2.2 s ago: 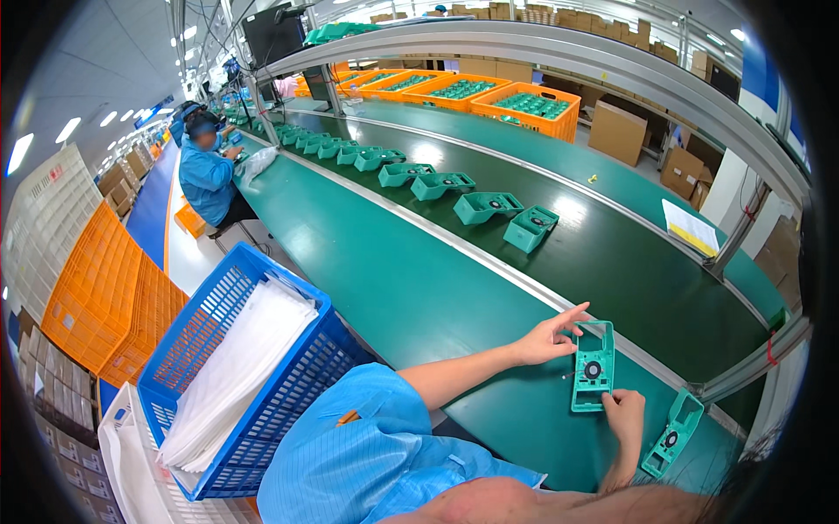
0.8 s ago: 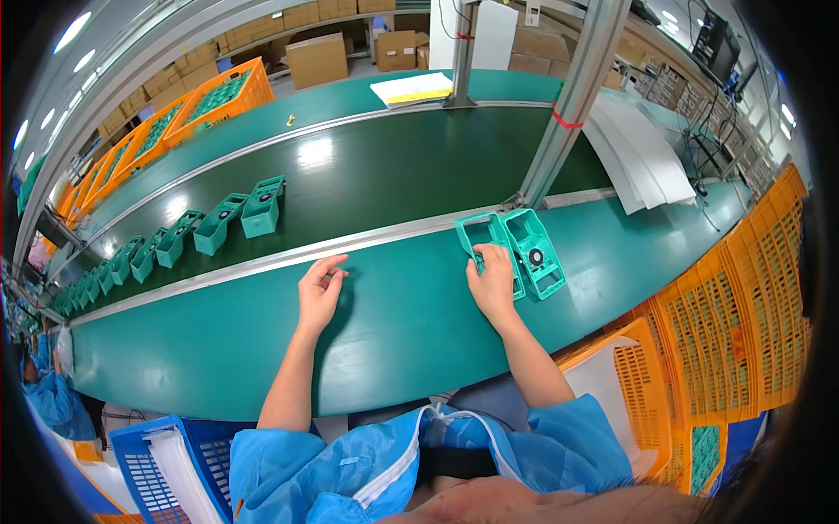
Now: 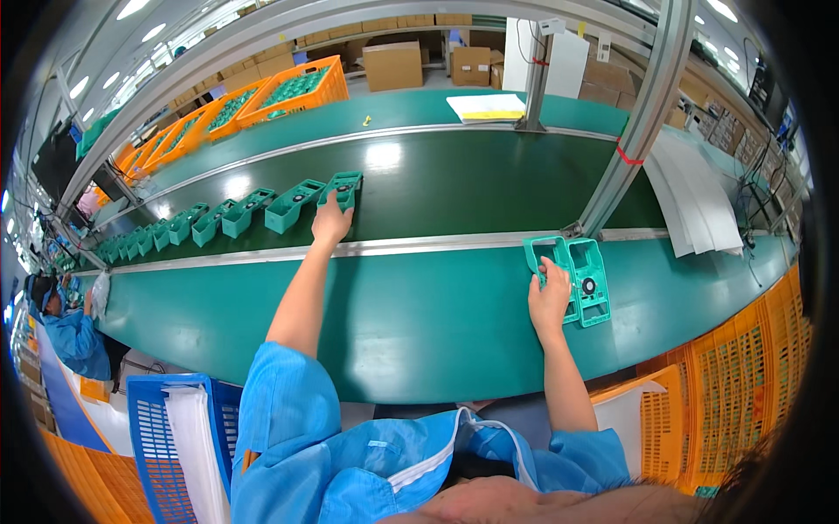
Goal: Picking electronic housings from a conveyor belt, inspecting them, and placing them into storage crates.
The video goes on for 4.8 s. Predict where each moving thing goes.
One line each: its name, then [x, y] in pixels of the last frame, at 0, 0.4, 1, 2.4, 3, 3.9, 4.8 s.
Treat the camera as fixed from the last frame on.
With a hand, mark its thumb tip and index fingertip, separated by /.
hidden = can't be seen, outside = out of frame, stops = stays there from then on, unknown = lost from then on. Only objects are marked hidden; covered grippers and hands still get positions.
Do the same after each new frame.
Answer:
green plastic housing with round speaker: [341, 190] [429, 215] [441, 297] [509, 291] [516, 288] stops
green plastic housing with round speaker: [292, 204] [292, 204] [292, 204] [292, 204] [312, 201] [432, 305] [446, 303]
left hand: [351, 212]/[340, 200] [396, 257]/[385, 244] [396, 299]/[396, 287] [492, 271]/[482, 244] [330, 206]/[315, 199] [400, 314]/[395, 294] [412, 321]/[421, 284]
right hand: [535, 280]/[543, 262] [516, 273]/[533, 249] [483, 312]/[473, 303] [533, 323]/[538, 313] [476, 348]/[474, 338] [474, 335]/[470, 315] [474, 343]/[474, 333]

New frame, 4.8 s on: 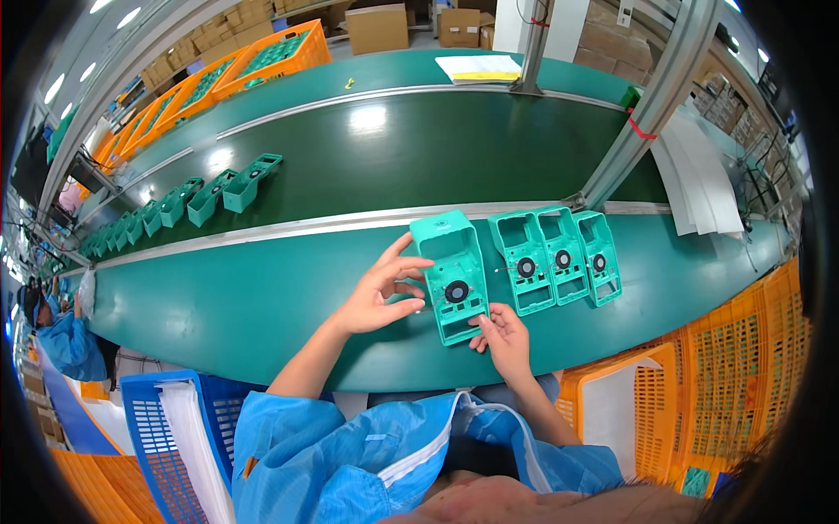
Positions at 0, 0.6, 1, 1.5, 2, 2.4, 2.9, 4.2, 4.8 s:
green plastic housing with round speaker: [454, 279] [478, 272] [489, 272] stops
green plastic housing with round speaker: [252, 181] [252, 181] [252, 181] [316, 181] [395, 291] [401, 305] [421, 290] [443, 277] [443, 277]
green plastic housing with round speaker: [211, 195] [211, 195] [211, 195] [211, 195] [211, 195] [211, 195] [211, 195] [274, 190] [413, 309]
left hand: [418, 300]/[427, 260] [452, 262]/[442, 223] [334, 186]/[314, 167] [292, 208]/[284, 205] [353, 291]/[352, 275] [378, 293]/[378, 270] [405, 279]/[401, 254] [256, 210]/[248, 213] [353, 317]/[351, 305]
right hand: [482, 319]/[481, 308] [507, 314]/[512, 301] [494, 330]/[491, 323] [488, 332]/[486, 325] [455, 330]/[454, 304] [460, 332]/[459, 315] [473, 328]/[470, 315] [463, 339]/[458, 332] [477, 310]/[461, 298]

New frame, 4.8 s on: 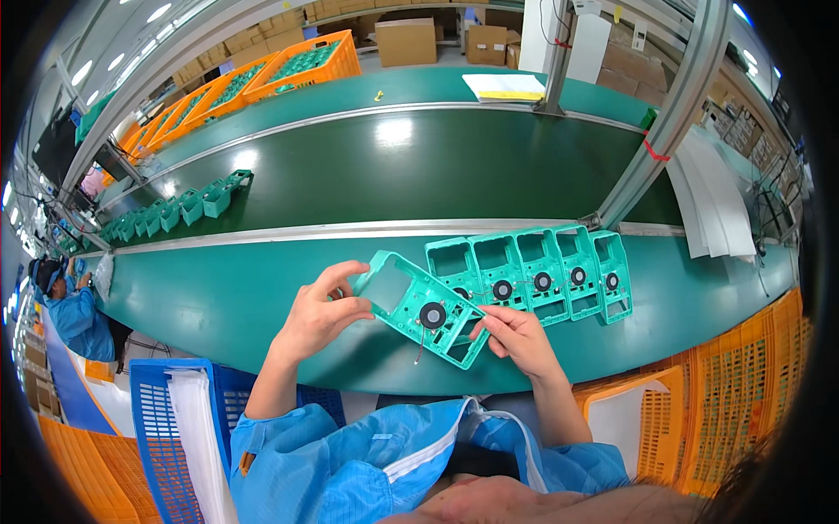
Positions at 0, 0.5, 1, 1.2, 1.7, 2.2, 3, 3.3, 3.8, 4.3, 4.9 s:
green plastic housing with round speaker: [611, 278] [611, 278] [611, 278] [611, 278] [611, 278] [611, 278] [611, 278] [611, 278] [611, 278] [611, 278] [647, 381]
green plastic housing with round speaker: [577, 272] [577, 272] [577, 272] [577, 272] [577, 272] [577, 272] [581, 278] [562, 275] [572, 293] [578, 294] [648, 339]
green plastic housing with round speaker: [541, 278] [541, 278] [541, 278] [541, 278] [541, 278] [541, 278] [541, 278] [541, 278] [541, 278] [541, 278] [657, 295]
green plastic housing with round speaker: [423, 309] [427, 299] [416, 292] [412, 294] [408, 311] [393, 303] [414, 298] [399, 301] [405, 295] [416, 299] [416, 299]
left hand: [366, 320]/[365, 309] [378, 305]/[374, 287] [371, 293]/[349, 249] [370, 295]/[348, 249] [369, 311]/[346, 261] [353, 278]/[346, 244] [369, 256]/[372, 248] [349, 261]/[349, 245] [358, 256]/[357, 237] [350, 266]/[353, 253] [326, 392]/[339, 398]
right hand: [487, 321]/[472, 309] [484, 331]/[472, 315] [471, 339]/[466, 321] [467, 342]/[463, 326] [456, 350]/[450, 332] [437, 361]/[438, 337] [592, 261]/[606, 253] [551, 237]/[569, 239] [573, 273]/[582, 268] [592, 264]/[565, 250] [663, 355]/[665, 313]

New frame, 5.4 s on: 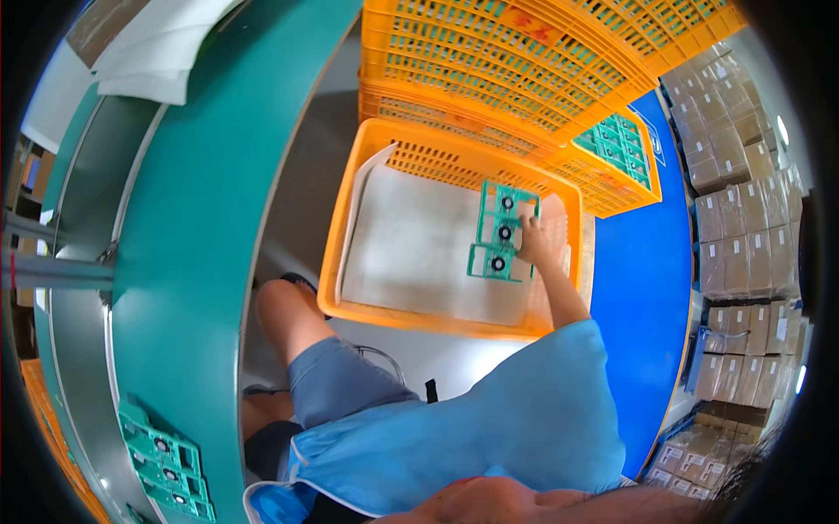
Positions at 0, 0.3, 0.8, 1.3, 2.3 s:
green plastic housing with round speaker: [506, 203] [511, 220] [510, 217] [503, 223] [503, 223]
green plastic housing with round speaker: [161, 444] [161, 444] [161, 444] [161, 444] [181, 415]
green plastic housing with round speaker: [169, 474] [169, 474] [169, 474] [169, 474] [178, 457]
left hand: [262, 488]/[273, 479] [253, 474]/[263, 463] [219, 469]/[224, 454] outside/[232, 512] outside/[238, 512]
right hand: [520, 252]/[523, 217] [521, 264]/[523, 233] [521, 248]/[522, 230] [371, 223]/[362, 216] [153, 441]/[150, 444]

